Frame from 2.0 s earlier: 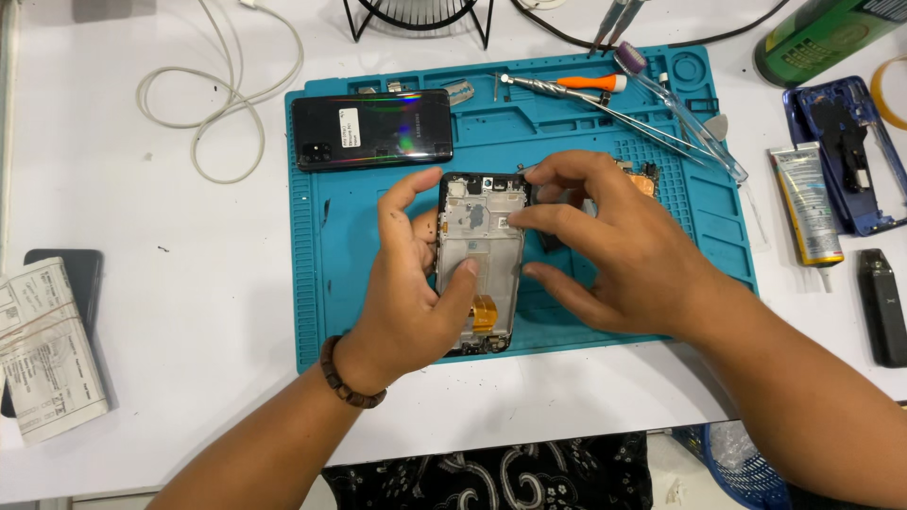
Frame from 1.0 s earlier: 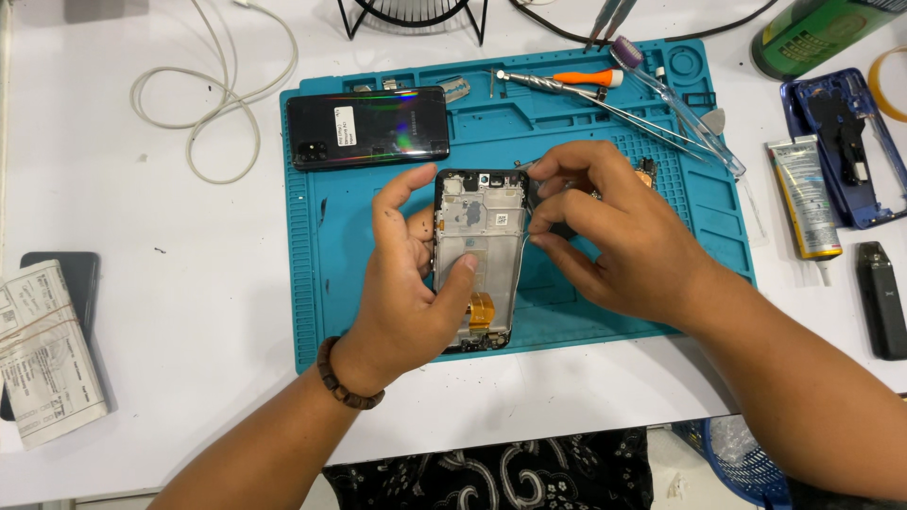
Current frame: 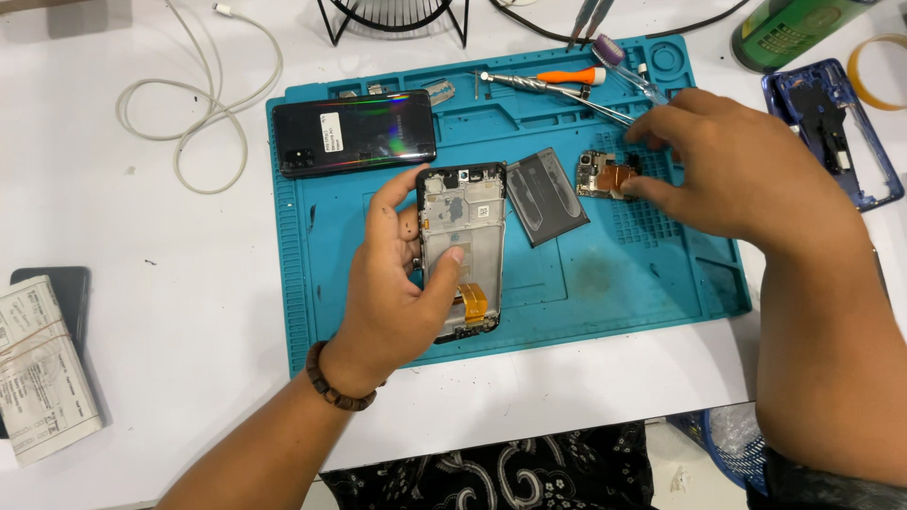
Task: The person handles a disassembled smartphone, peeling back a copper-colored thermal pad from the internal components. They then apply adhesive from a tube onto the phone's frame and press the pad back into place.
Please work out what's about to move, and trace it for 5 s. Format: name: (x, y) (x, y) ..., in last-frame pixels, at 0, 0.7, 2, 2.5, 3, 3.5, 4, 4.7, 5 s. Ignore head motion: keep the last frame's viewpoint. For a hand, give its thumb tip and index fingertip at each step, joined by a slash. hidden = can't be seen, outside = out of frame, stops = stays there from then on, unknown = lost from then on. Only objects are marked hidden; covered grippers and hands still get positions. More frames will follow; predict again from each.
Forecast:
open smartphone frame with orange flex cable: (462, 252) (463, 252) (488, 272) (485, 271) (486, 273) stops
phone motherboard with copper thermal pad: (608, 176) (617, 168) (487, 221) (482, 224) stops
left hand: (459, 251)/(427, 177) (457, 251)/(429, 178) (476, 265)/(454, 185) (472, 265)/(454, 186) (471, 263)/(457, 190) (472, 266)/(457, 189) stops
right hand: (633, 188)/(633, 140) (639, 189)/(646, 162) (536, 220)/(533, 203) (536, 222)/(534, 200) (538, 227)/(538, 198) (540, 223)/(534, 195) (535, 223)/(544, 201) (529, 224)/(535, 196) (525, 224)/(536, 196)

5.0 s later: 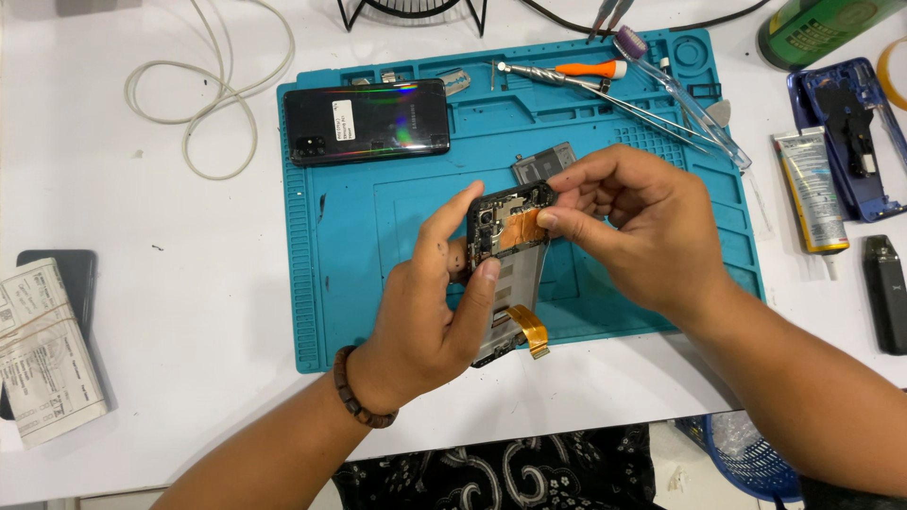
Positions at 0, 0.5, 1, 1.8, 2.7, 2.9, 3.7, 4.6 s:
open smartphone frame with orange flex cable: (507, 272) (511, 275) (504, 281) (491, 307) (472, 283) stops
phone motherboard with copper thermal pad: (512, 221) (513, 231) (506, 243) (490, 288) (466, 244) (467, 240) (475, 252) (477, 258)
left hand: (490, 267)/(476, 186) (486, 270)/(475, 191) (495, 271)/(484, 208) (488, 279)/(482, 273) (478, 257)/(451, 237) (477, 255)/(451, 235) (486, 266)/(459, 247) (487, 274)/(459, 249)
right hand: (542, 218)/(554, 190) (538, 229)/(553, 172) (541, 245)/(545, 235) (516, 294)/(531, 281) (539, 265)/(512, 233) (531, 264)/(515, 234) (531, 267)/(522, 240) (534, 272)/(523, 241)

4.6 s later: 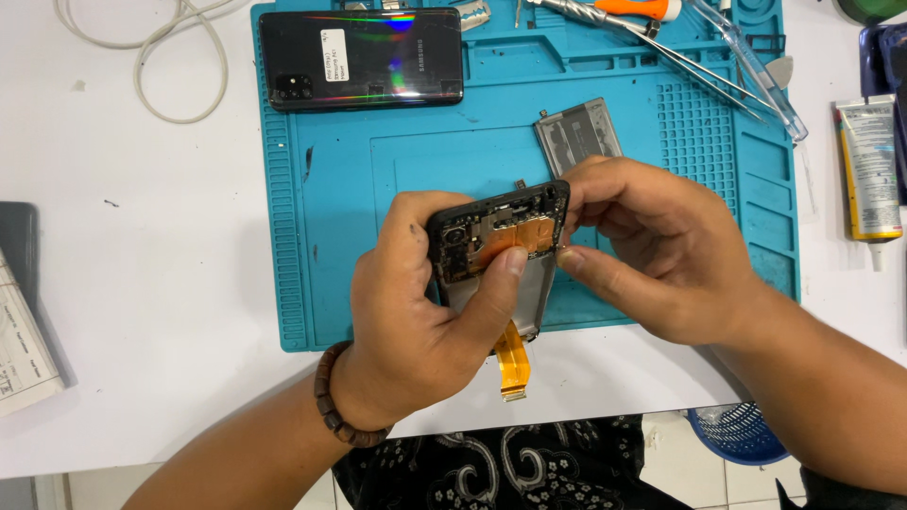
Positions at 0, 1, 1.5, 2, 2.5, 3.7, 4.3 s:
phone motherboard with copper thermal pad: (500, 238) (491, 224) (491, 221) stops
left hand: (513, 259)/(478, 225) (505, 243)/(471, 214) stops
right hand: (566, 256)/(554, 218) (558, 267)/(548, 213) (563, 263)/(550, 216) (563, 247)/(562, 227) (564, 248)/(547, 225) (561, 264)/(552, 241) (571, 248)/(570, 240)

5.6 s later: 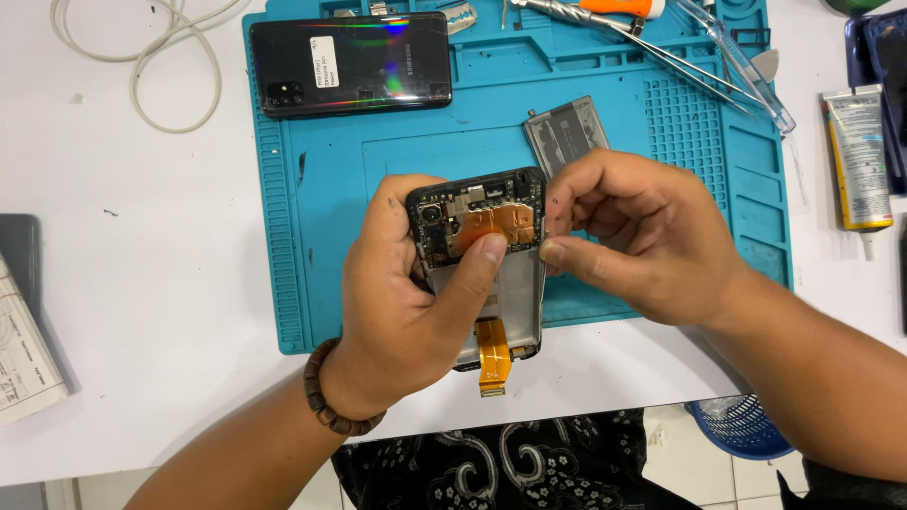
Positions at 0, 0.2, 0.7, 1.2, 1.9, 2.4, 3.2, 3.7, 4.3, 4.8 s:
open smartphone frame with orange flex cable: (482, 269) (483, 270) (480, 267) (477, 263) (474, 264) (474, 267) (474, 287) (477, 284) (476, 274) (467, 259)
phone motherboard with copper thermal pad: (479, 221) (482, 223) (478, 220) (472, 213) (469, 213) (470, 218) (476, 285) (474, 279) (475, 268) (448, 211)
left hand: (493, 242)/(464, 211) (496, 244)/(466, 213) (493, 240)/(464, 209) (487, 233)/(456, 207) (486, 233)/(454, 207) (486, 241)/(457, 213) (493, 299)/(443, 267) (493, 299)/(452, 261) (495, 286)/(451, 255) (462, 230)/(426, 207)
right hand: (543, 253)/(552, 227) (544, 246)/(552, 227) (543, 241)/(552, 211) (539, 235)/(548, 215) (530, 238)/(545, 218) (532, 241)/(540, 225) (554, 283)/(554, 264) (548, 274)/(540, 250) (535, 267)/(531, 238) (545, 259)/(535, 172)

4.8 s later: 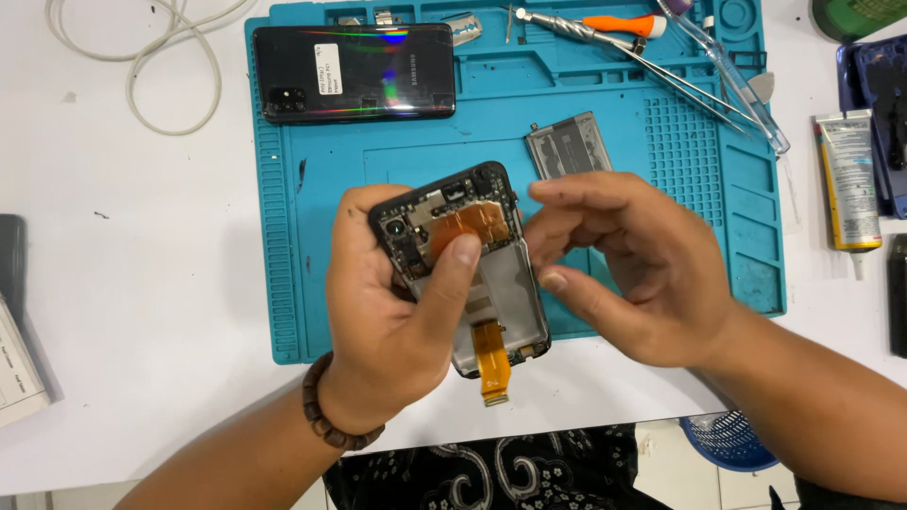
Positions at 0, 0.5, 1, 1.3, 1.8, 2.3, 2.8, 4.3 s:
open smartphone frame with orange flex cable: (469, 273) (464, 273) (475, 282) (474, 284) (476, 283) (482, 281) stops
phone motherboard with copper thermal pad: (451, 225) (450, 219) (463, 235) (467, 239) (475, 251) (480, 259) (486, 266) (487, 269)
left hand: (465, 245)/(429, 221) (464, 237)/(432, 210) (479, 253)/(446, 217) (482, 261)/(449, 224) (490, 273)/(452, 236) (498, 280)/(456, 239) (504, 290)/(462, 241) (504, 290)/(462, 237)
right hand: (546, 275)/(538, 188) (533, 285)/(525, 208) (540, 274)/(544, 230) (540, 266)/(546, 233) (544, 266)/(552, 233) (546, 266)/(558, 240) (549, 264)/(558, 241) (553, 268)/(560, 248)

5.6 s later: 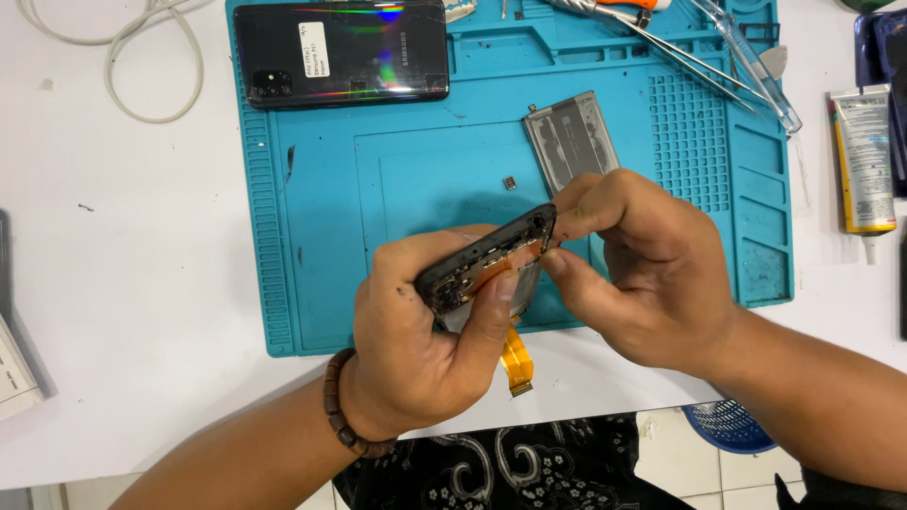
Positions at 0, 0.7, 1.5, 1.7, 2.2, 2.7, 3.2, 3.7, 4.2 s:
open smartphone frame with orange flex cable: (488, 276) (485, 291) (488, 309) (487, 310) (485, 316) (488, 318) (483, 291) (470, 269) (466, 268)
phone motherboard with copper thermal pad: (490, 266) (479, 231) (498, 239) (497, 240) (498, 244) (502, 245) (483, 228) (469, 222) (461, 219)
left hand: (509, 283)/(465, 240) (494, 246)/(468, 224) (505, 249)/(490, 238) (507, 249)/(494, 231) (506, 252)/(494, 234) (508, 253)/(498, 240) (497, 239)/(480, 218) (484, 243)/(453, 208) (477, 237)/(447, 207)
right hand: (548, 253)/(569, 247) (602, 245)/(613, 221) (632, 384)/(625, 351) (638, 418)/(614, 349) (624, 438)/(608, 350) (600, 440)/(611, 354) (616, 276)/(613, 239) (543, 250)/(550, 215) (541, 264)/(548, 217)

